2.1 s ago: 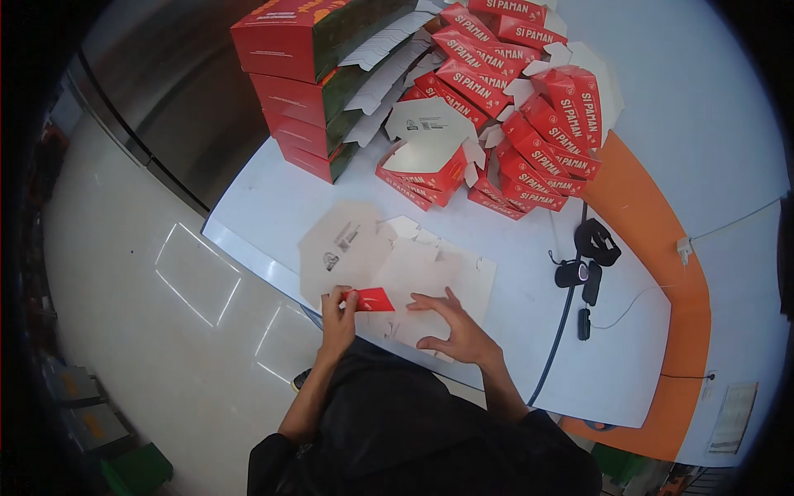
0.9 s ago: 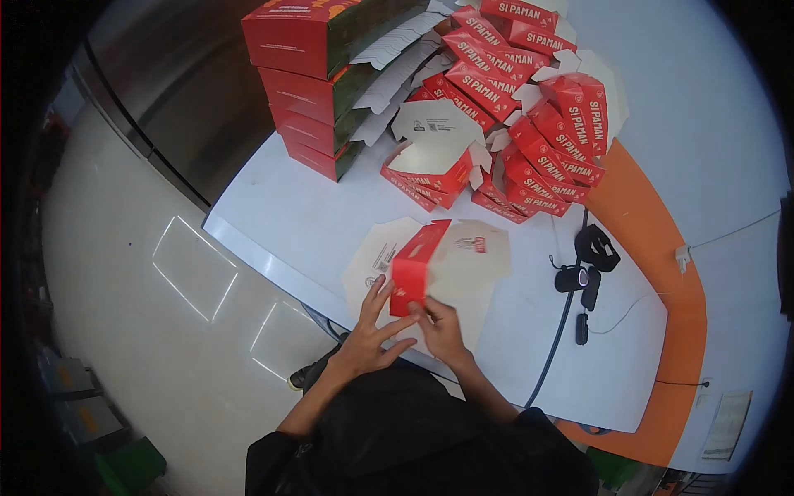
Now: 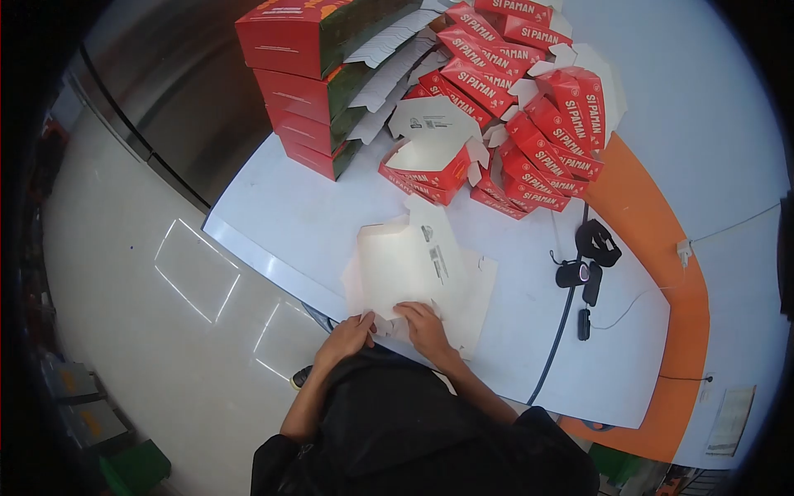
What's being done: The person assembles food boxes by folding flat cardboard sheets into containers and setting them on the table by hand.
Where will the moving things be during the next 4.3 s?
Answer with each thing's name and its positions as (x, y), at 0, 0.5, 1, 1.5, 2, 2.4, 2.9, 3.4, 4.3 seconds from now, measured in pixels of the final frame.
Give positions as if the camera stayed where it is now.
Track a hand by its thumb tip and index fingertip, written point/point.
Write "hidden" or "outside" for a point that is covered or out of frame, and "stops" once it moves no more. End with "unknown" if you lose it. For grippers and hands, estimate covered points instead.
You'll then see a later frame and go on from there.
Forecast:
red and white cardboard food box: (403, 267) (406, 265) (413, 268) (391, 265) (400, 279) (388, 265) (441, 125) (432, 136) (432, 136)
red and white cardboard food box: (474, 298) (474, 298) (474, 298) (474, 298) (474, 298) (474, 298) (474, 298) (417, 283) (411, 277)
left hand: (372, 312)/(370, 332) (391, 314)/(395, 298) (407, 315)/(412, 306) (366, 293)/(364, 293) (392, 310)/(393, 308) (394, 307)/(393, 297) (393, 334)/(377, 287) (401, 349)/(415, 329) (378, 307)/(379, 285)
right hand: (408, 320)/(397, 308) (411, 305)/(405, 296) (411, 313)/(409, 293) (435, 289)/(434, 276) (406, 300)/(406, 290) (379, 328)/(393, 274) (451, 162)/(487, 116) (418, 303)/(418, 257) (440, 300)/(439, 302)

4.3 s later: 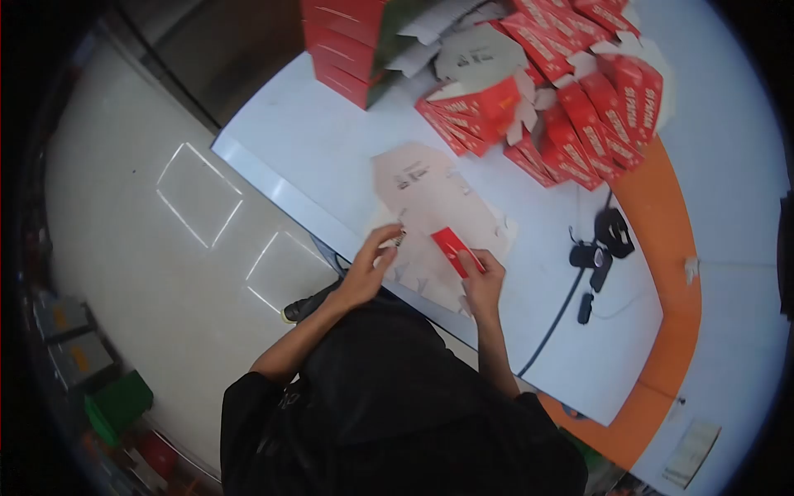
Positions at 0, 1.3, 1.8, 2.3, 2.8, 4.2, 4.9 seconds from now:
red and white cardboard food box: (434, 223) (473, 237) (457, 226) (440, 230) (431, 240) (364, 269) (356, 293)
left hand: (397, 249)/(402, 226) (418, 242)/(407, 209) (418, 240)/(412, 216) (420, 263)/(410, 228) (398, 228)/(400, 206) (400, 232)/(405, 233) (423, 264)/(425, 261)
right hand: (463, 252)/(460, 255) (446, 257)/(439, 257) (435, 263)/(437, 251) (444, 261)/(443, 241) (455, 259)/(451, 251) (462, 287)/(464, 263) (441, 257)/(432, 249)

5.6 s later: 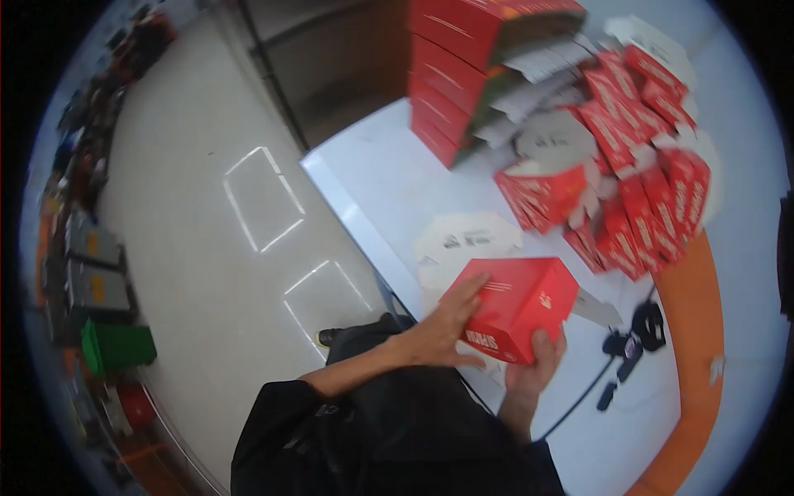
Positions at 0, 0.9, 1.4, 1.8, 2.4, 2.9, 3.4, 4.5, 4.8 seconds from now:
red and white cardboard food box: (515, 304) (521, 288) (522, 292) (527, 276) (518, 277) (510, 278) (513, 284) (608, 281) (608, 281)
red and white cardboard food box: (465, 248) (465, 248) (465, 248) (465, 248) (465, 248) (465, 248) (465, 248) (484, 289) (479, 290)
left hand: (483, 353)/(491, 290) (458, 305)/(466, 285) (476, 303)/(476, 296) (469, 299)/(466, 293) (463, 305)/(459, 305) (469, 313)/(469, 311) (468, 319)/(469, 313) (444, 299)/(428, 255) (432, 266)/(420, 234)
right hand: (539, 332)/(540, 302) (477, 321)/(471, 313) (487, 312)/(482, 304) (509, 313)/(518, 291) (498, 297)/(506, 280) (482, 304)/(483, 292) (478, 310)/(475, 302) (527, 336)/(557, 324) (507, 308)/(534, 291)

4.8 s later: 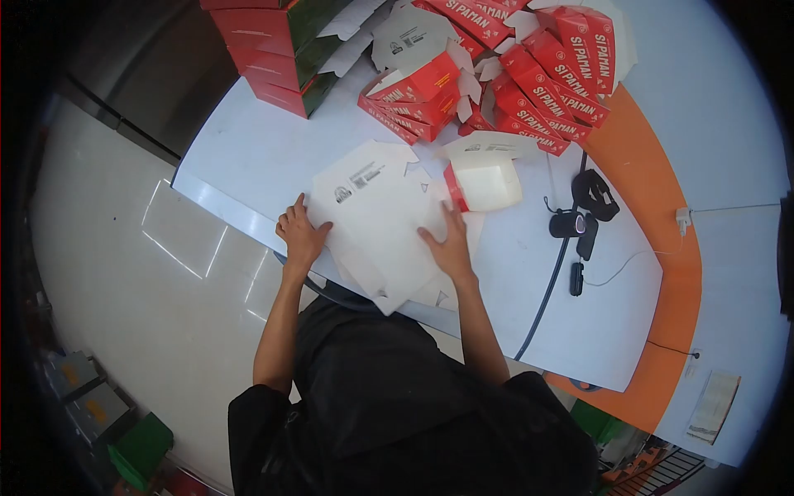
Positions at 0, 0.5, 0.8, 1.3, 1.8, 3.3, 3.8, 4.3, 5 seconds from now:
red and white cardboard food box: (382, 226) (366, 213) (381, 222) (371, 224) (364, 230) (372, 234) (368, 227) (358, 234) (292, 216)
left hand: (327, 223)/(300, 196) (308, 239)/(312, 234) (324, 242)/(321, 243) (317, 242)/(312, 250) (307, 251)/(291, 224) (389, 283)/(389, 279) (381, 239)/(384, 239) (394, 248)/(398, 247) (342, 293)/(350, 281)
right hand: (421, 231)/(444, 203) (422, 245)/(455, 217) (423, 243)/(455, 210) (428, 233)/(452, 216) (433, 229)/(446, 209) (451, 183)/(463, 166) (426, 244)/(433, 223) (415, 238)/(416, 231) (406, 222)/(407, 227)

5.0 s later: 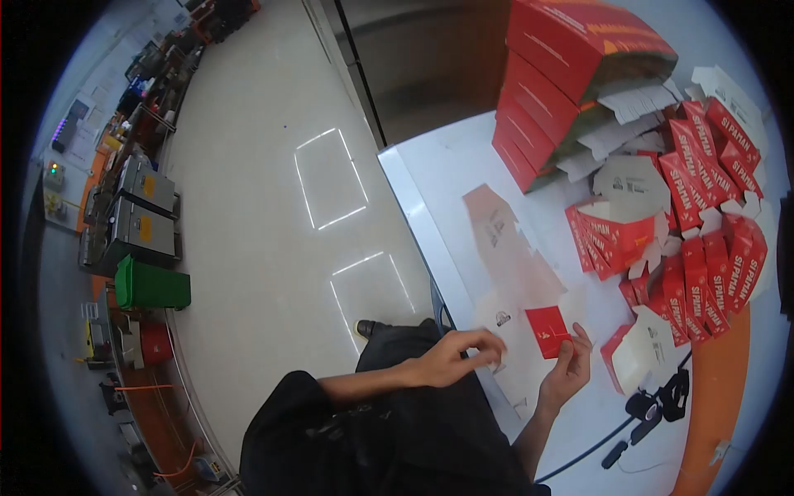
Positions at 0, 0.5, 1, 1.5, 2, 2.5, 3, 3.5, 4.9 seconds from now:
red and white cardboard food box: (527, 291) (504, 305) (500, 293) (551, 295) (568, 333) (527, 298) (526, 306) (523, 308) (531, 310)
left hand: (491, 357)/(500, 352) (476, 298)/(481, 272) (479, 312)/(481, 291) (498, 383)/(521, 372) (496, 344)/(500, 311) (473, 315)/(475, 317) (495, 334)/(501, 320) (490, 329)/(495, 327) (516, 371)/(533, 352)
right hand: (565, 339)/(562, 342) (512, 337)/(519, 349) (501, 345)/(508, 353) (506, 345)/(510, 337) (525, 353)/(547, 321) (506, 344)/(504, 335) (511, 336)/(511, 327) (503, 343)/(505, 332) (489, 357)/(544, 326)

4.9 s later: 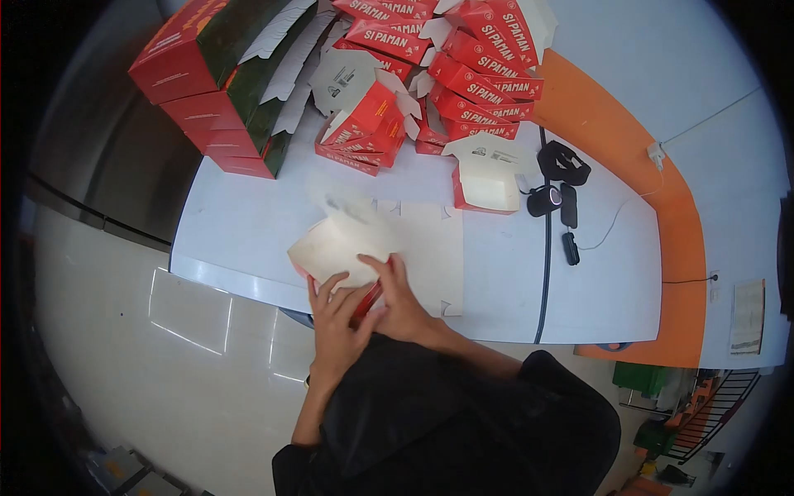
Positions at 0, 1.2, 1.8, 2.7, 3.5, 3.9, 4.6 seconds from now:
red and white cardboard food box: (347, 254) (494, 167) stops
red and white cardboard food box: (424, 254) (389, 255) (375, 256) (359, 259) (346, 247) (349, 247) (399, 255)
left hand: (379, 310)/(371, 285) (375, 298)/(376, 296) (365, 278)/(361, 263) (388, 293)/(385, 291) (378, 291)/(374, 280) (320, 287)/(316, 261) (383, 305)/(382, 288)
right hand: (354, 321)/(360, 258) (427, 328)/(427, 276) (445, 278)/(444, 274) (402, 285)/(393, 281) (405, 281)/(402, 272) (396, 278)/(393, 265) (401, 305)/(398, 296)

